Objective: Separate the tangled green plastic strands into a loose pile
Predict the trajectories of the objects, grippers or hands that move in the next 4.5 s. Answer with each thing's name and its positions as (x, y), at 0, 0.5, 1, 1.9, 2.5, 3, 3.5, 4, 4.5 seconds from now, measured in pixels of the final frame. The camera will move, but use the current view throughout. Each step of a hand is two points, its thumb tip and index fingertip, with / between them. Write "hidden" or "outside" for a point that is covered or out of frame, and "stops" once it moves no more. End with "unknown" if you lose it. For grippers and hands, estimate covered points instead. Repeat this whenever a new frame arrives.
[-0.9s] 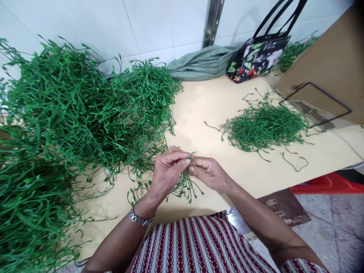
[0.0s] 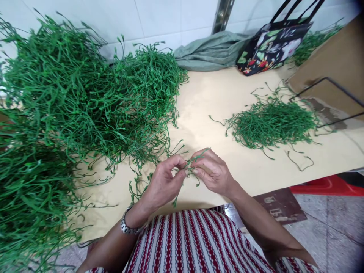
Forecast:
green plastic branched sprig: (188, 166) (189, 169) (188, 179) (183, 161) (185, 173) (179, 162) (181, 156) (185, 154) (188, 158)
left hand: (186, 170)/(186, 174) (187, 170)/(183, 183) (196, 184)/(180, 193) (185, 165)/(184, 169) (191, 175)/(181, 184) (183, 167)/(183, 173) (183, 161)/(183, 159) (186, 160)/(184, 158) (190, 164)/(186, 164)
right hand: (194, 170)/(191, 170) (196, 169)/(196, 179) (195, 179)/(200, 185) (185, 168)/(181, 161) (190, 175)/(195, 183) (205, 157)/(203, 163) (246, 121)/(251, 111) (186, 163)/(183, 157) (190, 166)/(190, 165)

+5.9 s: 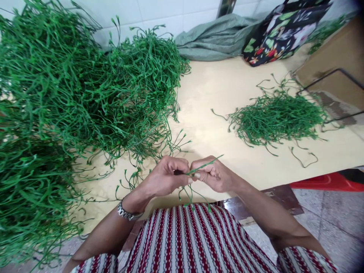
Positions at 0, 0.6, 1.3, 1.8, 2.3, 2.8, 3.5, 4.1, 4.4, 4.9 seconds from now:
green plastic branched sprig: (190, 173) (185, 154) (187, 156) (190, 163) (190, 166) (187, 158) (191, 164) (192, 165) (193, 167) (195, 169)
left hand: (193, 179)/(182, 184) (189, 161)/(189, 165) (185, 163)/(184, 167) (190, 167)/(187, 174) (192, 176)/(186, 178) (192, 163)/(186, 165) (190, 166)/(188, 173) (185, 168)/(184, 177) (188, 174)/(180, 179) (193, 175)/(188, 180)
right hand: (194, 175)/(199, 185) (190, 164)/(186, 155) (192, 164)/(191, 164) (192, 169)/(191, 171) (195, 173)/(194, 175) (189, 171)/(191, 166) (194, 168)/(193, 171) (198, 169)/(199, 178) (195, 173)/(198, 181) (203, 178)/(202, 181)

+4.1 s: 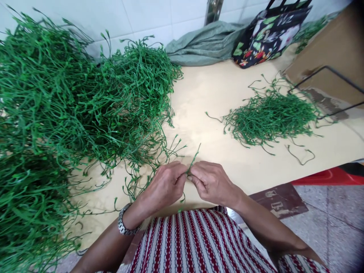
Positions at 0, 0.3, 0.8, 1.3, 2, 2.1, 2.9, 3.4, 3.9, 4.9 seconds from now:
green plastic branched sprig: (188, 171) (189, 173) (191, 176) (183, 165) (183, 157) (185, 157) (185, 160) (179, 158) (175, 151) hidden
left hand: (182, 175)/(181, 184) (184, 181)/(177, 187) (190, 181)/(184, 188) (188, 171)/(190, 176) (186, 162)/(193, 161) (187, 163)/(192, 161) (191, 167)/(190, 169) (189, 165)/(188, 167) (177, 155)/(176, 161) (179, 158)/(183, 146)
right hand: (195, 175)/(197, 185) (191, 179)/(195, 187) (199, 185)/(199, 188) (257, 115)/(249, 116) (250, 122)/(242, 127) (214, 150)/(207, 146) (187, 174)/(187, 171) (188, 179)/(189, 187) (208, 173)/(201, 176) (184, 168)/(185, 172)

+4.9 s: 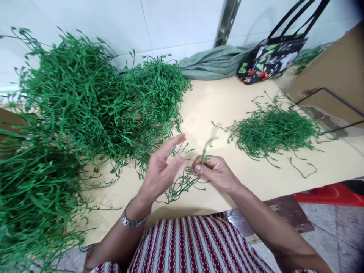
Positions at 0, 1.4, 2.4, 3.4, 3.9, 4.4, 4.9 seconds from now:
tangled green plastic sprig: (192, 173) (183, 174) (188, 184) (178, 172) (183, 174) (187, 183) (177, 176)
left hand: (188, 158)/(193, 147) (184, 177)/(181, 183) (192, 189)/(184, 199) (183, 174)/(181, 175) (187, 175)/(185, 178) (190, 185)/(186, 191) (180, 179)/(183, 176)
right hand: (192, 168)/(191, 173) (189, 178)/(183, 176) (191, 185)/(196, 194) (231, 145)/(226, 140) (190, 175)/(186, 175) (193, 189)/(193, 194) (258, 129)/(254, 127)

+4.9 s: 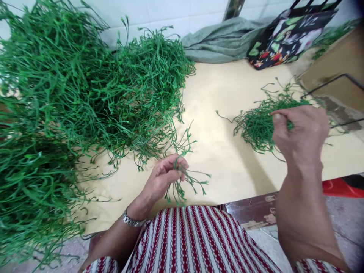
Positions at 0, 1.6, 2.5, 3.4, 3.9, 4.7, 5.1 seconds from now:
tangled green plastic sprig: (180, 170) (196, 171) (201, 175) (193, 165) (198, 165) (191, 172) (192, 173)
left hand: (183, 174)/(186, 170) (191, 174)/(192, 176) (204, 177)/(188, 184) (197, 165)/(198, 165) (199, 167)/(204, 170) (200, 171)/(196, 170) (201, 172)/(197, 172)
right hand: (270, 121)/(264, 118) (194, 174)/(195, 177) (201, 185)/(201, 186) (282, 118)/(279, 115) (197, 173)/(196, 174) (199, 176)/(199, 188) (201, 178)/(201, 189)

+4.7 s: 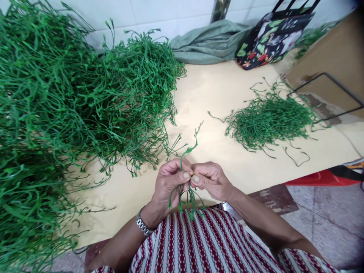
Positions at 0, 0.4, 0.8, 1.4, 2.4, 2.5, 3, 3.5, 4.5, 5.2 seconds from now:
tangled green plastic sprig: (184, 176) (186, 177) (186, 178) (183, 177) (189, 167) (190, 167) (186, 172) (186, 177) (179, 183) (182, 173)
left hand: (193, 175)/(189, 174) (194, 175)/(190, 175) (194, 176)/(190, 176) (187, 166)/(186, 168) (189, 169)/(199, 160) (189, 170)/(199, 160) (189, 173)/(192, 174) (183, 176)/(180, 187) (192, 186)/(178, 193) (183, 170)/(187, 170)
right hand: (192, 180)/(194, 191) (194, 181)/(195, 192) (193, 183)/(191, 193) (217, 199)/(209, 205) (192, 172)/(191, 170) (190, 172)/(190, 174) (194, 170)/(193, 175) (195, 175)/(196, 180) (195, 189)/(200, 198) (259, 120)/(256, 114)

